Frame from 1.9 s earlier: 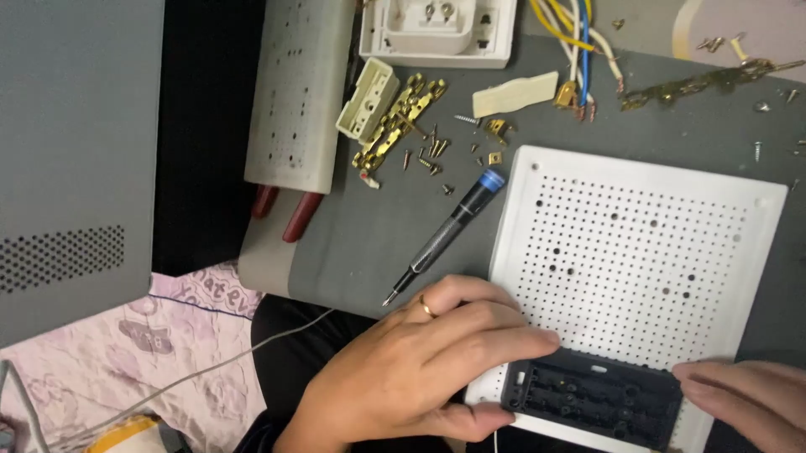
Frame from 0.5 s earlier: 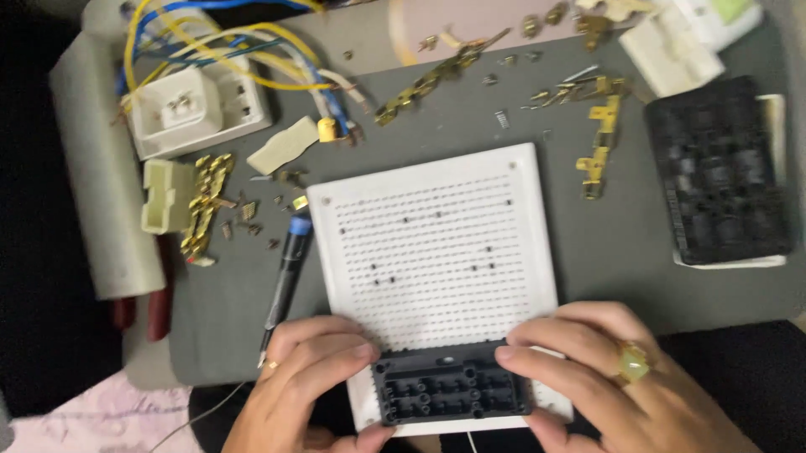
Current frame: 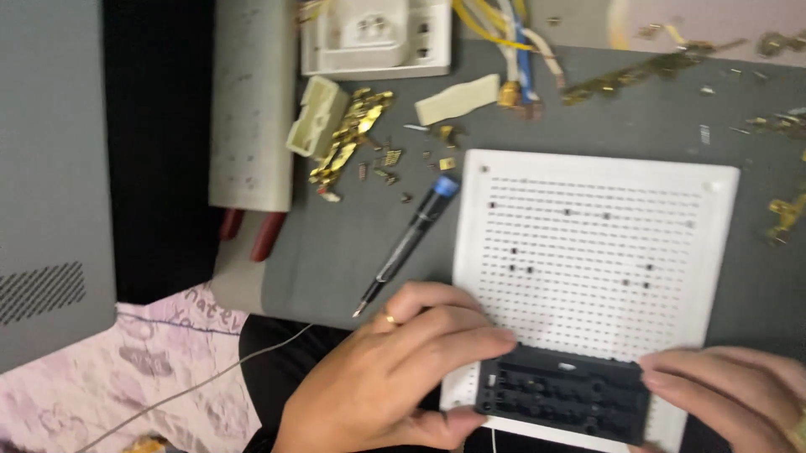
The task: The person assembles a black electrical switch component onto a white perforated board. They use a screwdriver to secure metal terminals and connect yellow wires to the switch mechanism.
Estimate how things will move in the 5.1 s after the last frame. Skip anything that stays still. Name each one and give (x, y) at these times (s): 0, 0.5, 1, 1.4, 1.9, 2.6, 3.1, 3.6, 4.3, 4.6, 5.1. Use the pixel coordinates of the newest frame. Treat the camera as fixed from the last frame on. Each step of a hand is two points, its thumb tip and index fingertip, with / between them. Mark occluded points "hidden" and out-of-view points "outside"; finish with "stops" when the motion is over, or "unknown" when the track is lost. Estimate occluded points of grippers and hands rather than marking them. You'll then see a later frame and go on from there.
black switch block: (563, 395) (561, 386) (560, 384) (584, 434) (552, 384) (551, 386) (617, 364) (558, 361) (575, 372) (578, 370) (574, 364)
left hand: (492, 408)/(509, 335) (484, 415)/(504, 327) (481, 431)/(482, 335) (348, 407)/outside (262, 218)/(334, 240) (330, 234)/(400, 245) (342, 237)/(415, 251) (413, 308)/(482, 311) (484, 394)/(515, 329) (482, 397)/(518, 329) (480, 395)/(513, 323)
right hand: (639, 451)/(640, 367) (636, 424)/(646, 351) (625, 428)/(662, 367) (622, 372)/(628, 262) (529, 416)/(537, 325) (530, 410)/(538, 339) (587, 385)/(616, 301) (537, 390)/(545, 307) (633, 378)/(615, 322) (627, 376)/(619, 327) (627, 426)/(600, 321)

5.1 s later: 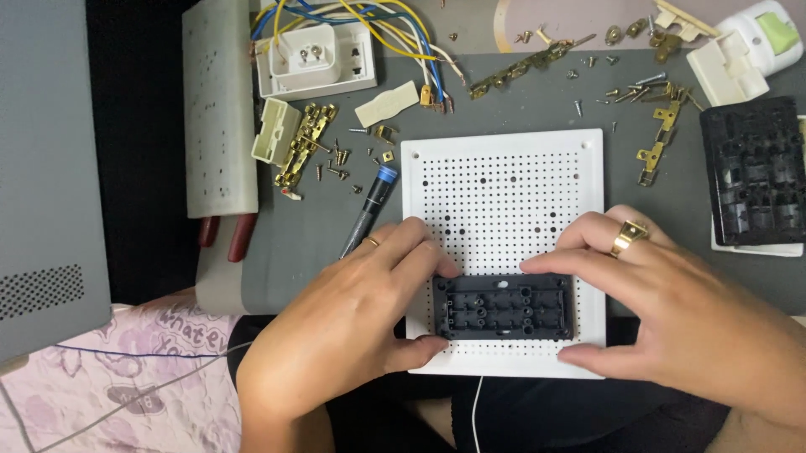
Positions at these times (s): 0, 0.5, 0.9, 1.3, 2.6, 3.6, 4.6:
black switch block: (502, 307) (503, 311) (503, 321) (505, 321) (508, 323) (604, 269) (612, 269)
left hand: (433, 348)/(449, 280) (440, 347)/(444, 286) (437, 352)/(442, 290) (437, 353)/(445, 292) (446, 354)/(448, 295) (347, 146)/(360, 137) outside
right hand: (563, 361)/(525, 275) (570, 352)/(536, 282) (563, 370)/(534, 298) (575, 342)/(535, 296) (568, 339)/(538, 301) (614, 270)/(570, 188) (535, 280)/(587, 175)

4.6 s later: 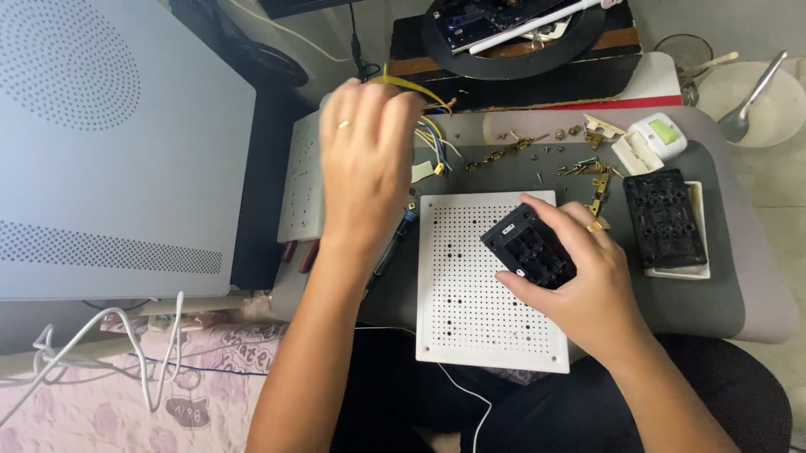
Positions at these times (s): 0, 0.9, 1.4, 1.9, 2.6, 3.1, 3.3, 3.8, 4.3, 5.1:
black switch block: (531, 249) (526, 248) (537, 253) (519, 255) (506, 258) (492, 257) (493, 260) (492, 260) (492, 262) (499, 263)
brass terminal strip: (363, 193) (363, 193) (363, 193) (363, 193) (363, 193) (363, 193) (363, 193) (363, 187) (371, 196) (496, 268)
short yellow wire: (403, 83) (560, 143) stops
long yellow wire: hidden (427, 225) (408, 199) stops
left hand: (401, 112)/(412, 107) (424, 230)/(419, 234) (318, 190)/(321, 183) (331, 193)/(334, 190) (327, 209)/(344, 202) unknown
right hand: (500, 272)/(522, 201) (518, 271)/(523, 209) (531, 264)/(535, 205) (514, 274)/(512, 221) (503, 274)/(497, 232) (488, 270)/(483, 237) (491, 273)/(480, 238) (490, 276)/(478, 240) (490, 277)/(478, 240) (553, 228)/(538, 230)

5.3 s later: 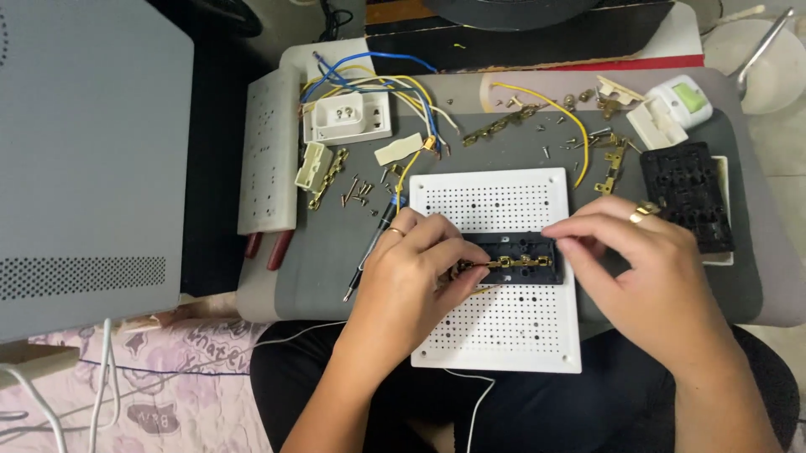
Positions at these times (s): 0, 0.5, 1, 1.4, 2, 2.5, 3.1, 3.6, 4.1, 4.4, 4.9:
brass terminal strip: (506, 262) (505, 262) (503, 263) (503, 263) (505, 246) (504, 249) (504, 251) (507, 251) (502, 256) stops
left hand: (485, 267)/(483, 256) (472, 276)/(468, 254) (463, 283)/(460, 264) (461, 271)/(459, 257) (461, 251)/(458, 246) (460, 259)/(457, 250) (467, 262)/(477, 243) (480, 274)/(487, 250) (474, 286)/(480, 256) (475, 288)/(469, 242) (305, 204)/(313, 199)
right hand: (562, 240)/(551, 238) (540, 270)/(538, 258) (543, 263)/(545, 258) (542, 266)/(543, 258) (545, 255)/(545, 243) (543, 257)/(539, 247) (556, 247)/(551, 243) (554, 251)/(550, 252) (546, 255)/(541, 257) (546, 256)/(535, 256) (548, 251)/(528, 251)

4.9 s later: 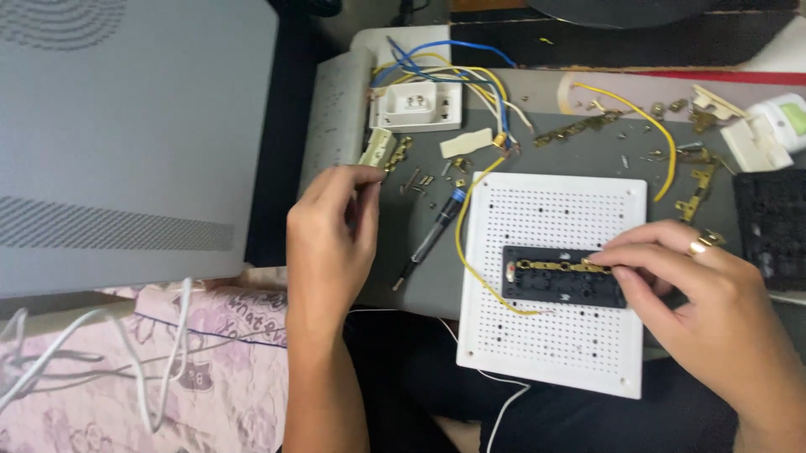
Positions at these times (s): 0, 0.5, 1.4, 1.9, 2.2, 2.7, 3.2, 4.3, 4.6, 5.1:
black switch block: (564, 277) (565, 276) (567, 278) (570, 279) (570, 281) (569, 281) (570, 279) (544, 278) stops
blue-capped screwdriver: (431, 237) (432, 236) (363, 170) (514, 246) (522, 252) (515, 250) (521, 249) (516, 244) (521, 244) (538, 247)
brass terminal strip: (562, 266) (567, 266) (567, 266) (567, 266) (569, 266) (568, 268) (562, 265) (541, 268) stops
left hand: (376, 190)/(385, 185) (431, 239)/(412, 234) (385, 174)/(366, 160) (533, 262)/(515, 232) (544, 271)/(522, 240) (537, 268)/(511, 239) (538, 272)/(506, 213) (516, 262)/(485, 224) (521, 266)/(495, 229) (531, 266)/(515, 233)
right hand: (621, 267)/(598, 265) (633, 257)/(612, 248) (627, 260)/(614, 251) (571, 280)/(586, 256) (576, 276)/(591, 276) (575, 276)/(591, 277) (563, 287)/(583, 265) (560, 295)/(567, 273) stops

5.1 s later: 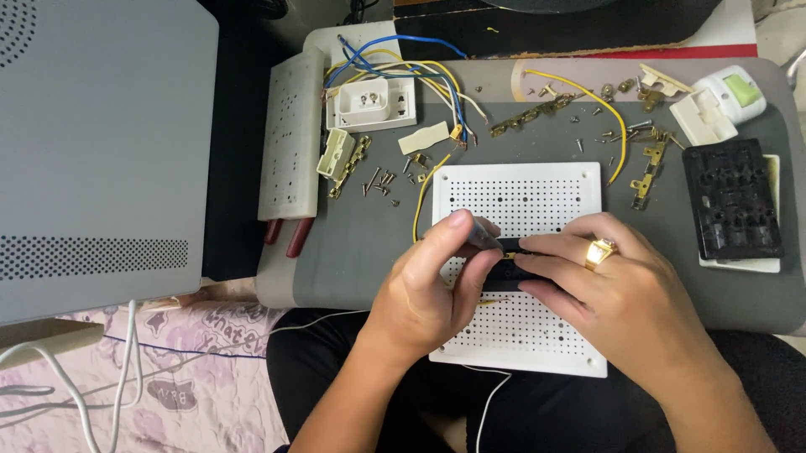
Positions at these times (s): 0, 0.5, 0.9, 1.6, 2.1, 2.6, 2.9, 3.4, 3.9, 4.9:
blue-capped screwdriver: (484, 237) (517, 228) (519, 223) (510, 226) (525, 239) (523, 238) (527, 236) (528, 238) (441, 202) (304, 145)
left hand: (486, 256)/(461, 225) (511, 241)/(531, 203) (513, 230)/(525, 194) (525, 244)/(521, 196) (516, 242)/(537, 215) (515, 238)/(531, 212) (516, 243)/(538, 213) (519, 241)/(536, 214) (534, 250)/(536, 209) (321, 149)/(263, 106)

